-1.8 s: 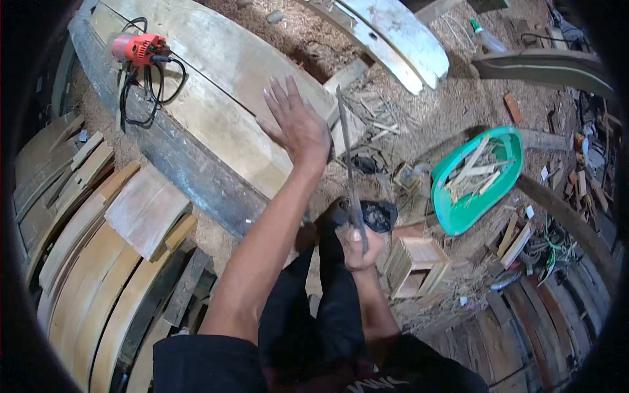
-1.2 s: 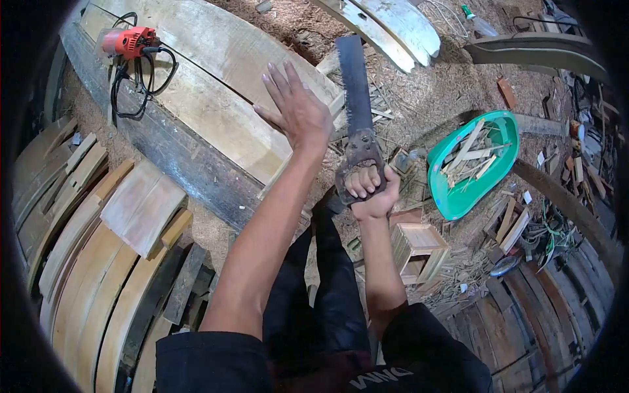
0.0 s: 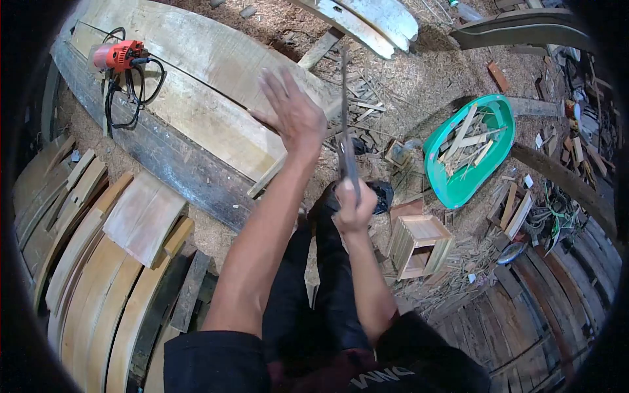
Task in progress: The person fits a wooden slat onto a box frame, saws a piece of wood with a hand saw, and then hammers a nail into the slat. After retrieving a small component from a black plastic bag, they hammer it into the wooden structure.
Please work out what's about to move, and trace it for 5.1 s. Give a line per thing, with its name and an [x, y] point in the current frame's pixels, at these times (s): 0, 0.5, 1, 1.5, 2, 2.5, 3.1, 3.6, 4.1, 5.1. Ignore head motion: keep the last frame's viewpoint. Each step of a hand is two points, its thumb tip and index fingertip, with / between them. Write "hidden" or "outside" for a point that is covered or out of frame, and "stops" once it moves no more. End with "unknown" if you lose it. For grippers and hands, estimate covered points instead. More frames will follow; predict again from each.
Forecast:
hand saw: [346, 136] [375, 132] [373, 129] [327, 162] [326, 149] [320, 122] [319, 116] [333, 144] [326, 136] [335, 155]
thin wooden slat: [293, 149] [301, 155] [314, 160] [288, 130] [284, 118] hidden hidden [284, 115] stops
left hand: [301, 89]/[279, 63] [306, 96]/[294, 73] [308, 158]/[315, 134] [281, 112]/[258, 90] [269, 108]/[239, 92] unknown
right hand: [347, 182]/[342, 194] [352, 154]/[351, 165] [336, 147]/[343, 155] [318, 194]/[323, 204] [331, 190]/[333, 198] [326, 166]/[332, 176] [328, 168]/[334, 179] [336, 186]/[341, 195] [335, 182]/[339, 189] [337, 203]/[344, 212]

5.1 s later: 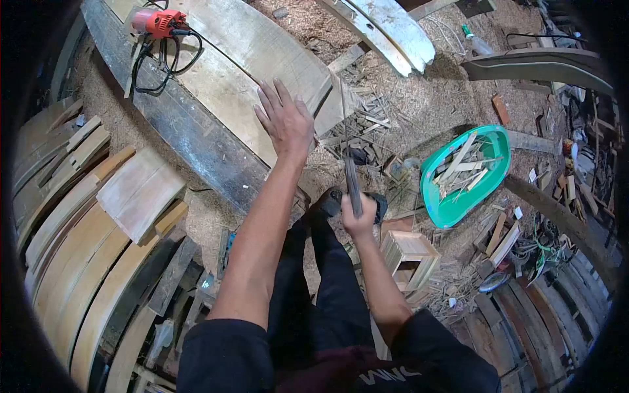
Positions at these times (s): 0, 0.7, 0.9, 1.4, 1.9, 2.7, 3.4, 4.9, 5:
hand saw: [348, 152] [361, 159] [347, 153] [349, 149] [349, 152] [352, 143] [344, 136] [347, 145] [346, 141]
thin wooden slat: [310, 111] [289, 74] [285, 76] stops
left hand: [298, 99]/[273, 80] [304, 95]/[319, 77] [309, 117]/[323, 94] [315, 124]/[332, 98] [320, 123]/[332, 99] [318, 121]/[332, 98] [318, 121]/[334, 97] [314, 73]/[309, 54] [305, 55]/[292, 36]
right hand: [344, 196]/[348, 205] [352, 197]/[356, 208] [342, 195]/[347, 206] [351, 189]/[355, 198] [352, 194]/[357, 204] [353, 187]/[359, 197] [346, 176]/[352, 186] [350, 186]/[354, 195] [349, 187]/[354, 195]

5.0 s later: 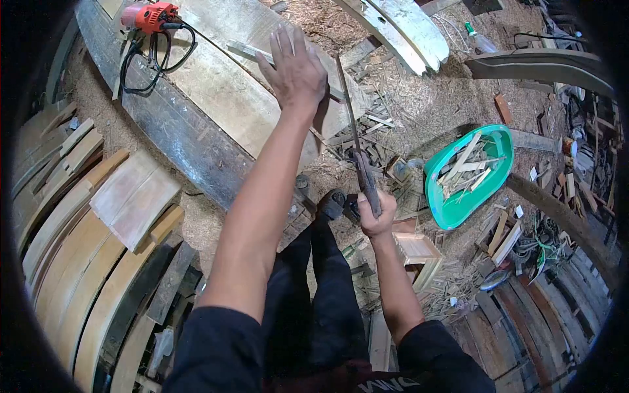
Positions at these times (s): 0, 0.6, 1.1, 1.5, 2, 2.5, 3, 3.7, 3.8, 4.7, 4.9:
hand saw: [357, 145] [356, 145] [355, 128] [359, 152] [359, 159] [357, 162] [355, 130] [359, 127] [364, 164] [359, 121] [362, 148]
thin wooden slat: [285, 69] [286, 71] [285, 69] [288, 69] [302, 61] stops
left hand: [311, 48]/[297, 28] [310, 51]/[297, 27] [310, 51]/[297, 26] [312, 51]/[297, 24] [310, 39]/[278, 20] stops
right hand: [361, 196]/[366, 204] [358, 193]/[365, 202] [358, 177]/[364, 189] [362, 200]/[365, 209] [357, 207]/[358, 217] [348, 208]/[353, 222] [347, 172]/[351, 187] [353, 174]/[357, 189] [357, 198]/[361, 212] [355, 168]/[357, 180] [359, 195]/[360, 207]

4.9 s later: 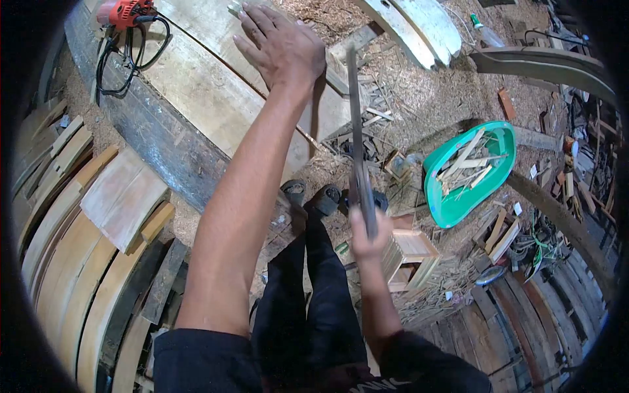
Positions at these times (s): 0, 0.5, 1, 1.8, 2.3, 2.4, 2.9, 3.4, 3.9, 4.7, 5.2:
hand saw: [359, 153] [357, 138] [359, 173] [357, 118] [364, 111] [364, 116] [358, 134] [346, 162] [350, 117] [350, 134] [350, 178]
thin wooden slat: [289, 49] [290, 49] [290, 48] [290, 47] [296, 50] [296, 51] [298, 45] [300, 42] [297, 45] [291, 41] [291, 41]
right hand: [354, 208]/[355, 220] [351, 190]/[354, 202] [353, 220]/[353, 228] [353, 176]/[356, 191] [354, 165]/[355, 179] [356, 170]/[356, 184] [341, 191]/[345, 206] [334, 207]/[339, 222] [334, 181]/[339, 197] [337, 192]/[343, 209] [340, 222]/[340, 233]

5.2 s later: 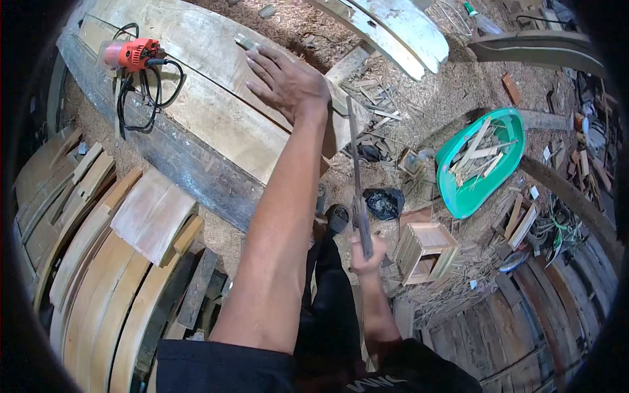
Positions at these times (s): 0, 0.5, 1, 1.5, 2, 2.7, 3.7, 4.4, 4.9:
hand saw: [358, 187] [353, 138] [354, 152] [353, 187] [351, 121] [352, 130] [356, 140] [368, 129] [376, 150]
right hand: [352, 225]/[354, 234] [348, 191]/[349, 199] [347, 202]/[348, 211] [347, 230]/[349, 238] [343, 188]/[347, 199] [347, 187]/[349, 199] [357, 189]/[360, 202] [369, 178]/[373, 190] [368, 197]/[370, 207]

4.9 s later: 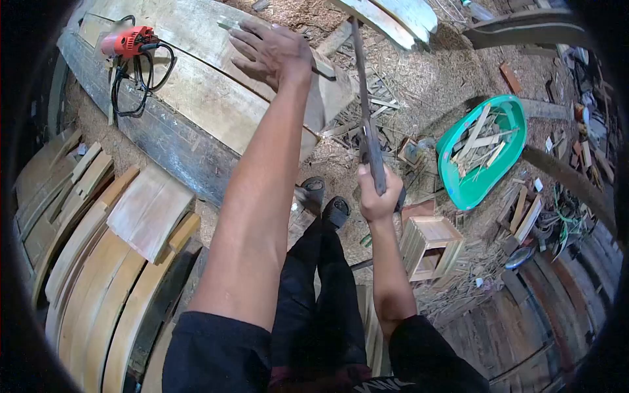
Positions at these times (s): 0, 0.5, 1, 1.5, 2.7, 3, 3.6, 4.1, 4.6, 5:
hand saw: [367, 116] [350, 121] [343, 142] [396, 212] hidden hidden hidden outside outside outside
thin wooden slat: [277, 46] [278, 45] [277, 45] [278, 43] hidden hidden outside outside outside outside
left hand: [278, 27]/[240, 22] [283, 33]/[240, 25] [279, 30]/[239, 23] [319, 92]/[324, 74] unknown
right hand: [361, 168]/[364, 180] [350, 174]/[350, 185] [340, 197]/[341, 204] [383, 263]/[384, 269] unknown

